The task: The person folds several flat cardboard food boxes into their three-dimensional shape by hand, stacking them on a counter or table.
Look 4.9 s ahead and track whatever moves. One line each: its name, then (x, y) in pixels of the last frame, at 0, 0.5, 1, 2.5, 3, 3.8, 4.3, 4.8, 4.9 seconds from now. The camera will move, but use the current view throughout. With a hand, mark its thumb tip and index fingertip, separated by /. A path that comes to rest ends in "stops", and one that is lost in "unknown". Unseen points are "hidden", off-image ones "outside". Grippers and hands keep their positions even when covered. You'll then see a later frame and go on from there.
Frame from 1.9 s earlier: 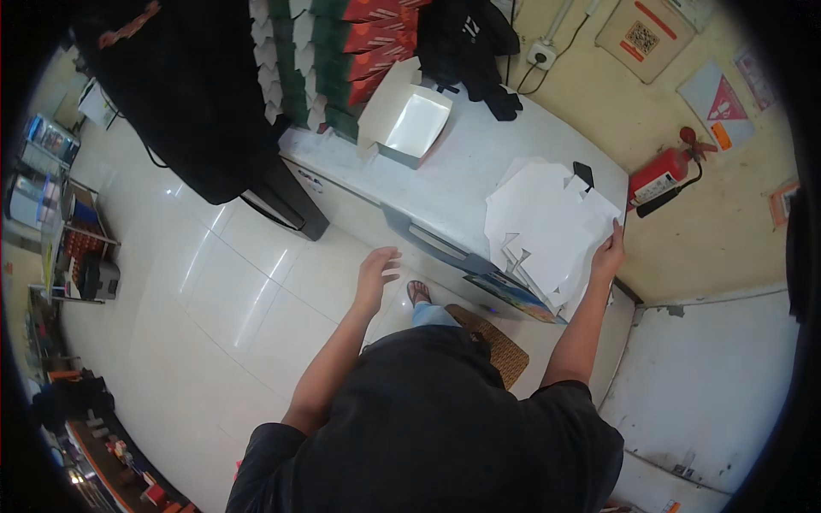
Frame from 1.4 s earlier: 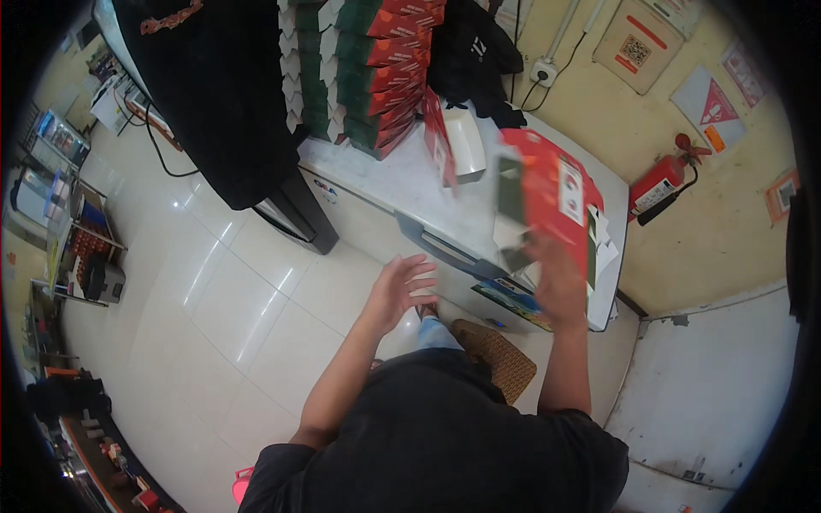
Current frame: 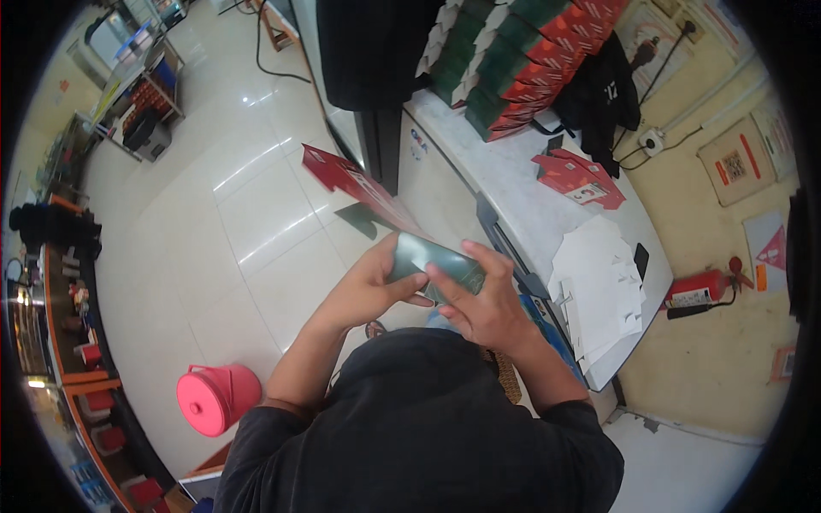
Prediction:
red and green cardboard food box: (410, 250) (431, 227) (436, 247) (465, 258) (456, 264) (550, 228) (617, 194) (636, 182) (639, 177)
left hand: (428, 277)/(432, 239) (383, 224)/(389, 220) (410, 242)/(415, 225) (411, 309)/(409, 275) (420, 280)/(421, 252) (505, 248)/(509, 221) (571, 211)/(570, 196) (596, 203)/(594, 188) (602, 202)/(602, 186)
right hand: (435, 313)/(429, 275) (466, 287)/(466, 269) (428, 283)/(461, 250) (447, 264)/(441, 241) (438, 283)/(424, 258) (547, 243)/(556, 249) (596, 215)/(599, 225) (607, 203)/(607, 197) (609, 198)/(608, 194)

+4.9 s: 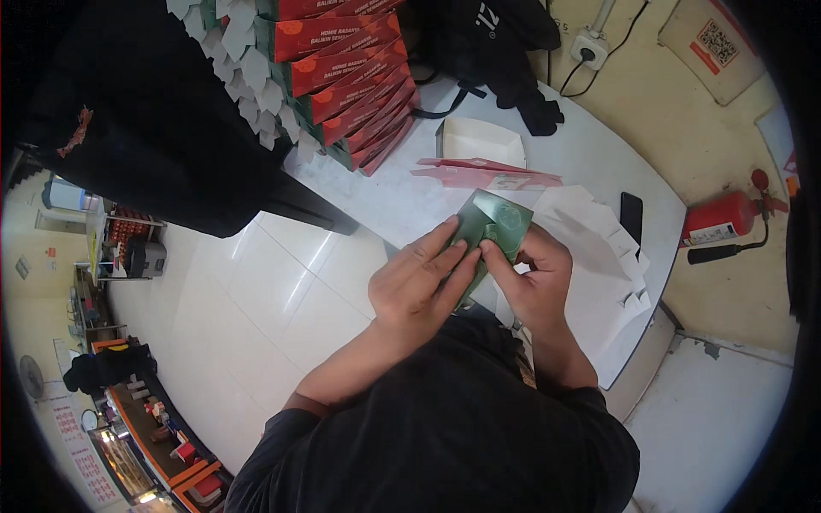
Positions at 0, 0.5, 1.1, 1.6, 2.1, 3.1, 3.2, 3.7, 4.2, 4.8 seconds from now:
red and green cardboard food box: (485, 154) (485, 154) (485, 154) (485, 154) (485, 154) (421, 137) (421, 151) (432, 155) (405, 147) (436, 151)
red and green cardboard food box: (494, 231) (474, 214) (496, 230) (549, 188) (510, 127) (488, 160) (488, 160) (546, 130) (566, 138) (555, 128)
left hand: (472, 259)/(459, 243) (462, 248)/(450, 236) (466, 263)/(462, 253) (485, 176)/(481, 175) (465, 153)/(436, 144) (392, 135)/(389, 118) (403, 140)/(401, 117) (386, 140)/(379, 124) (369, 87)/(373, 77) (446, 177)/(426, 147)
right hand: (489, 241)/(487, 235) (503, 233)/(500, 247) (477, 252)/(484, 271) (555, 295)/(558, 270) (512, 197)/(507, 192) (532, 195)/(544, 188) (512, 217)/(529, 202) (603, 158)/(621, 149) (627, 141)/(633, 131) (619, 145)/(626, 138)

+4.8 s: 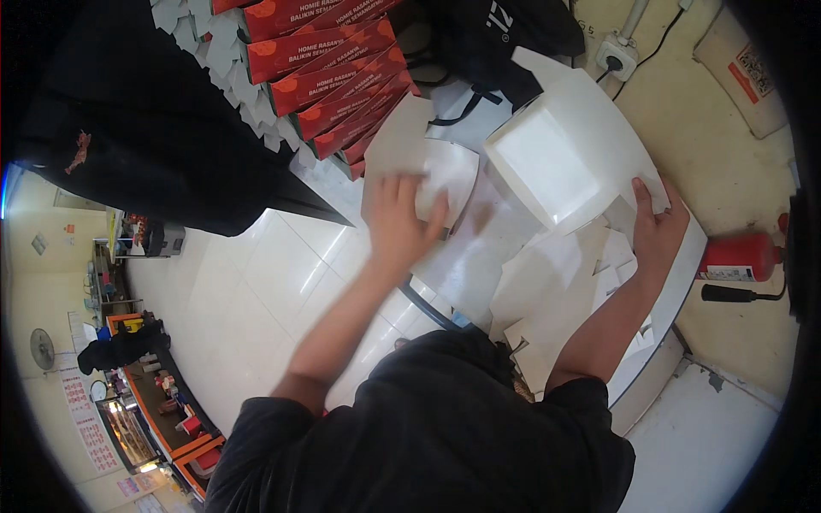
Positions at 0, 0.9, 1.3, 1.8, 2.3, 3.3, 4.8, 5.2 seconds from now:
red and green cardboard food box: (430, 173) (425, 221) (415, 204) (408, 191) stops
red and green cardboard food box: (564, 154) (419, 163) (407, 146) stops
red and green cardboard food box: (552, 295) (552, 295) (552, 295) (552, 346) (521, 363) (353, 424) (162, 490) (155, 492)
left hand: (443, 199)/(420, 168) (395, 214)/(392, 212) (371, 183)/(383, 177) (378, 219)/(381, 218) (480, 311)/(473, 278) (401, 319)/(368, 293) (212, 395)/(243, 374) (246, 381)/(247, 373)
right hand: (637, 177)/(647, 168) (447, 95)/(478, 63) (467, 131)/(457, 157) (529, 243)/(561, 234) (574, 310)/(606, 320) (504, 376)/(492, 366) (283, 427)/(262, 417) (283, 414)/(266, 416)

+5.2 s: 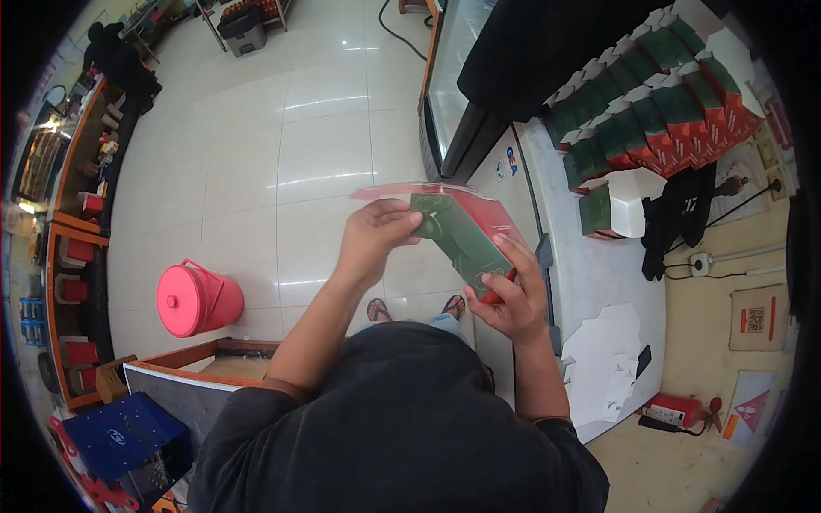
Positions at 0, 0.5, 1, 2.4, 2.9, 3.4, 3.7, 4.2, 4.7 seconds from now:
red and green cardboard food box: (459, 231) (401, 241) (413, 228) (472, 257) (540, 278) (606, 291) (633, 298) (652, 197) (645, 205)
red and green cardboard food box: (600, 363) (600, 363) (600, 363) (600, 363) (600, 363) (600, 363) (600, 363) (600, 363) (577, 359)
left hand: (415, 215)/(409, 207) (435, 234)/(442, 213) (361, 223)/(283, 229) (440, 287)/(454, 264) (505, 276)/(512, 247) (576, 282)/(597, 261) (614, 277)/(624, 250) (618, 185)/(615, 166) (612, 194)/(604, 173)
right hand: (466, 287)/(485, 275) (420, 278)/(455, 243) (456, 242)/(474, 221) (468, 269)/(472, 235) (529, 277)/(532, 276) (602, 297)/(601, 293) (609, 283)/(607, 288) (651, 318)/(648, 320) (613, 386)/(620, 398)

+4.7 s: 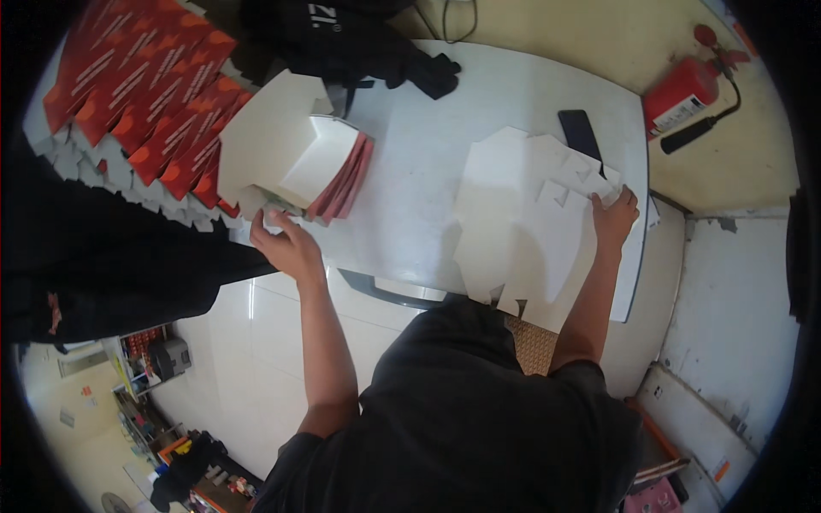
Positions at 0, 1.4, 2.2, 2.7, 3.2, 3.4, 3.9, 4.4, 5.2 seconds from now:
red and green cardboard food box: (529, 224) (406, 300) (297, 434) (290, 442) (282, 439) (281, 444) (269, 389) (287, 431) (293, 427)
left hand: (279, 208)/(256, 212) (324, 363)/(358, 335) (309, 438)/(294, 426) (276, 456)/(284, 428) (274, 443)/(270, 432) (272, 448)/(268, 436) (282, 451)/(277, 455) (295, 456)/(281, 452) (308, 445)/(280, 437)
right hand: (591, 192)/(615, 185) (451, 388)/(433, 388) (322, 461)/(290, 451) (315, 457)/(284, 448) (301, 455)/(278, 463) (296, 458)/(277, 462) (304, 396)/(291, 375) (281, 434)/(278, 426) (308, 429)/(280, 406)

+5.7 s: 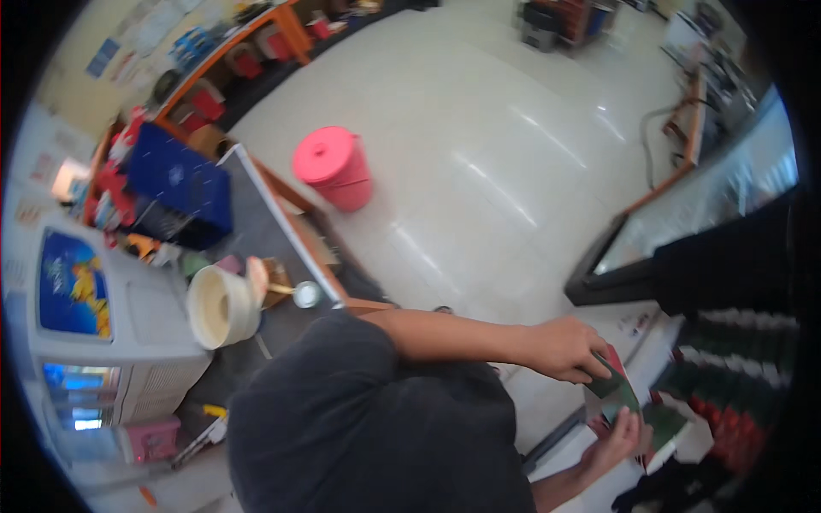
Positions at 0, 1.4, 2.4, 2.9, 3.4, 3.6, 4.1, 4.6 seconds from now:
red and green cardboard food box: (613, 391) (654, 476) (682, 435) (680, 442) (686, 436) (693, 452) (688, 475) (686, 472)
left hand: (584, 382)/(605, 376) (633, 459)/(653, 457) (650, 423)/(671, 408) (654, 411)/(663, 406) (685, 413)/(685, 402) (696, 419)/(691, 413) (709, 440)/(707, 432) (694, 452)/(697, 438)
right hand: (628, 408)/(622, 405) (649, 467)/(657, 468) (674, 424)/(668, 423) (645, 493)/(646, 495) (673, 467)/(672, 467) (676, 491)/(675, 491) (668, 511)/(668, 510) (667, 510)/(668, 499)

